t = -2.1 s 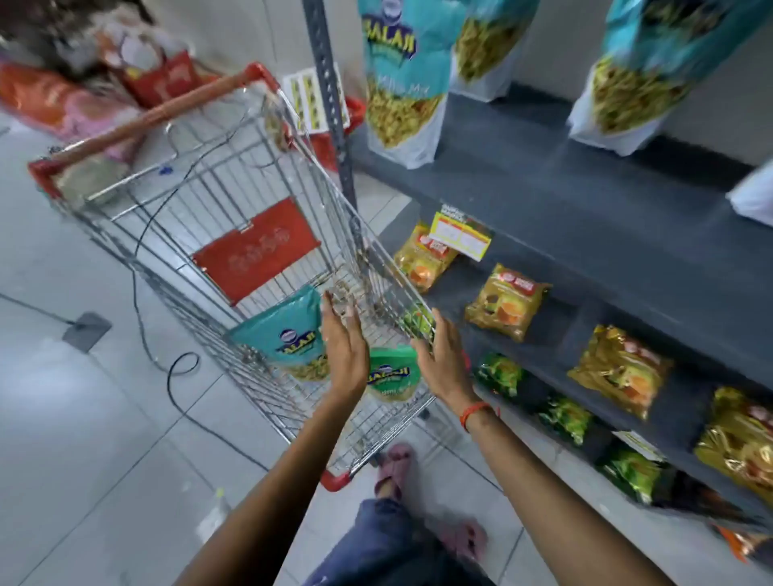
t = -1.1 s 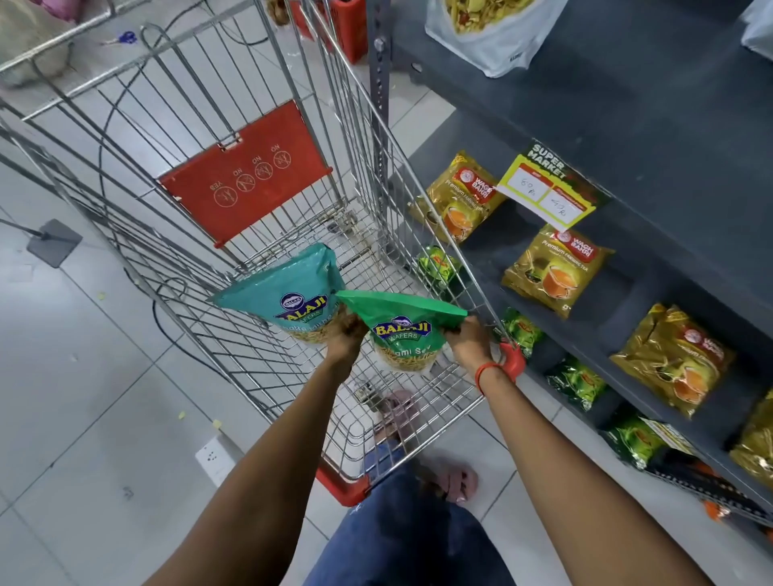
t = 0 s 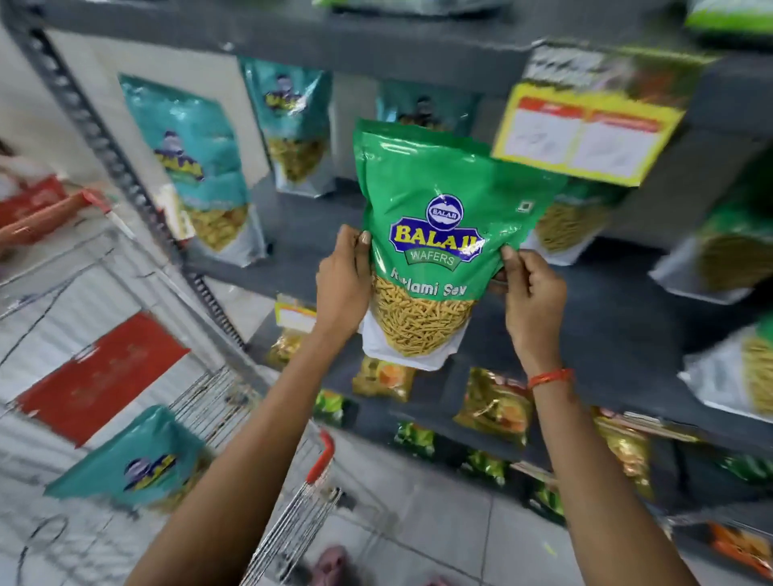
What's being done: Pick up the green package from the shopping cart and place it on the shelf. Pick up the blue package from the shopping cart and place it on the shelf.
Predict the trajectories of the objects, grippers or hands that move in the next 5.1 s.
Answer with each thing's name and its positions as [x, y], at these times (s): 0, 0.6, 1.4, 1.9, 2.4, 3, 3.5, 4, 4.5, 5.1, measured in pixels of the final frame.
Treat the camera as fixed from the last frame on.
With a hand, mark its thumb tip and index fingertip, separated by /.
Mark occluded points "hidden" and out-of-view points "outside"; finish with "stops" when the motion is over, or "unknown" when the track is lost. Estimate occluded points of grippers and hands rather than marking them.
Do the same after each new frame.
green Balaji Ratlami Sev pouch: [432, 245] [593, 255] stops
teal Balaji Khatta Mitha Mix pouch: [143, 465] [143, 465] [143, 465] [142, 463] [152, 464] [219, 269] [365, 190] [373, 187] [355, 208] [332, 210]
left hand: [374, 234]/[373, 252] [531, 235]/[531, 243] [282, 356]/[273, 336] [137, 501]/[126, 499] [119, 496]/[127, 494] [163, 282]/[171, 289] [314, 189]/[318, 194] [352, 242]/[342, 222] [329, 267]/[317, 236] [440, 275]/[423, 231]
right hand: [520, 249]/[510, 270] [673, 256]/[655, 263] [323, 328]/[336, 303] [188, 437]/[191, 422] [199, 425]/[201, 430] [296, 266]/[295, 265] [417, 198]/[416, 207] [368, 257]/[388, 228] [345, 280]/[370, 252] [450, 256]/[480, 228]

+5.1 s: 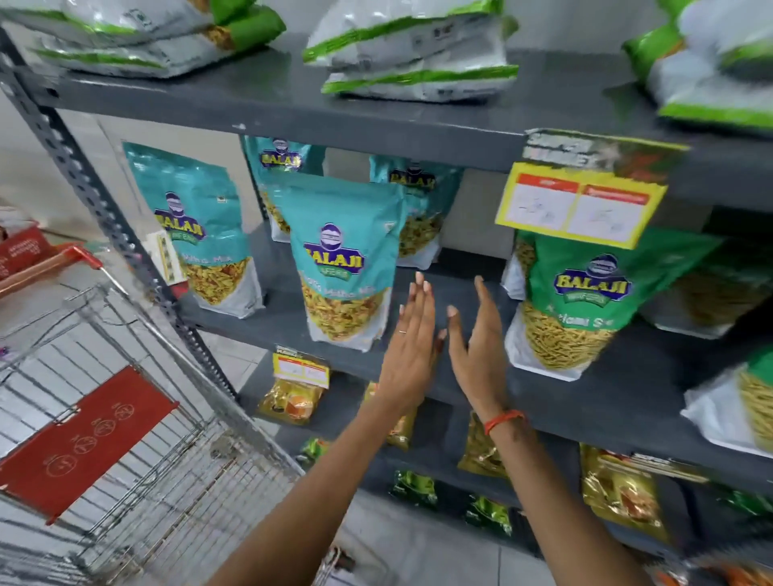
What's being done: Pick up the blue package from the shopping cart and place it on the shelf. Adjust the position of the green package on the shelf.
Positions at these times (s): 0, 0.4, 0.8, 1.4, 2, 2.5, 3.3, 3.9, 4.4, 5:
green Balaji Ratlami Sev pouch: [582, 302] [582, 302] [568, 301] [579, 321] [579, 317] [574, 316] [583, 318] [583, 318] [583, 318] [564, 317]
green Balaji Ratlami Sev pouch: [739, 405] [739, 405] [739, 405] [739, 405] [739, 405] [739, 405] [739, 405] outside outside outside
left hand: [442, 326]/[423, 284] [543, 357]/[510, 305] [541, 363]/[518, 329] [522, 318]/[525, 316] [516, 305]/[515, 310] [543, 379]/[527, 341] [696, 392]/[689, 336] [745, 441]/[710, 400] [767, 401]/[710, 337] [534, 387]/[516, 356]
right hand: [451, 307]/[477, 279] [587, 343]/[629, 322] [564, 374]/[585, 338] [638, 346]/[629, 335] [648, 324]/[636, 325] [584, 354]/[589, 340] [734, 379]/[748, 355] outside outside [562, 394]/[590, 360]

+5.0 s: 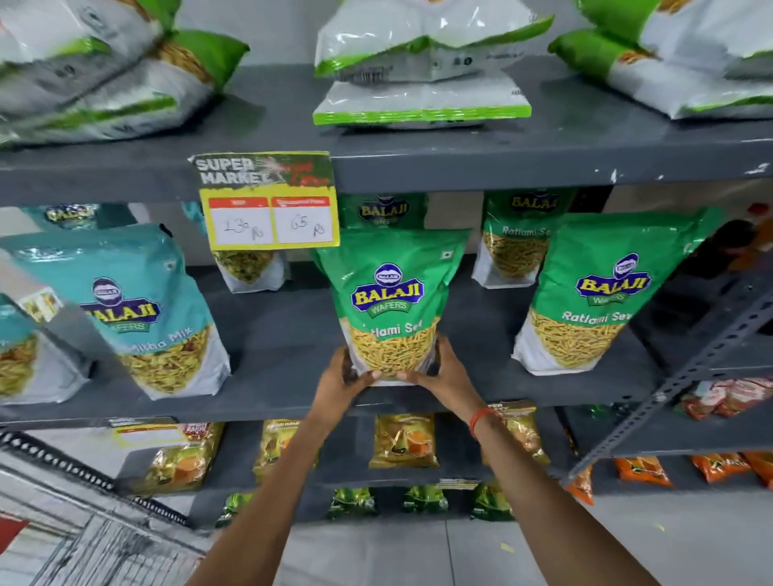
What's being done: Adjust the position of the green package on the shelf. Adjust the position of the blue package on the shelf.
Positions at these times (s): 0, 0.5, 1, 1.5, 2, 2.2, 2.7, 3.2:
teal Balaji Khatta Mitha Mix pouch: [130, 314] [130, 314] [130, 314] [184, 307] [195, 303] [190, 302] [178, 303] [178, 303]
teal Balaji Khatta Mitha Mix pouch: [27, 356] [27, 356] [27, 356] [27, 356] [27, 356] [27, 356] [27, 356] outside
left hand: [377, 377]/[360, 352] [357, 355]/[308, 315] [161, 370]/[87, 355] [172, 382]/[161, 357] [185, 376]/[169, 351] [180, 373]/[147, 340] [15, 380]/outside [14, 385]/outside
right hand: [398, 377]/[421, 336] [391, 335]/[436, 303] [197, 374]/[240, 323] [199, 385]/[230, 341] [206, 379]/[235, 340] [195, 376]/[236, 334] [43, 384]/[74, 342] [49, 387]/[72, 356]

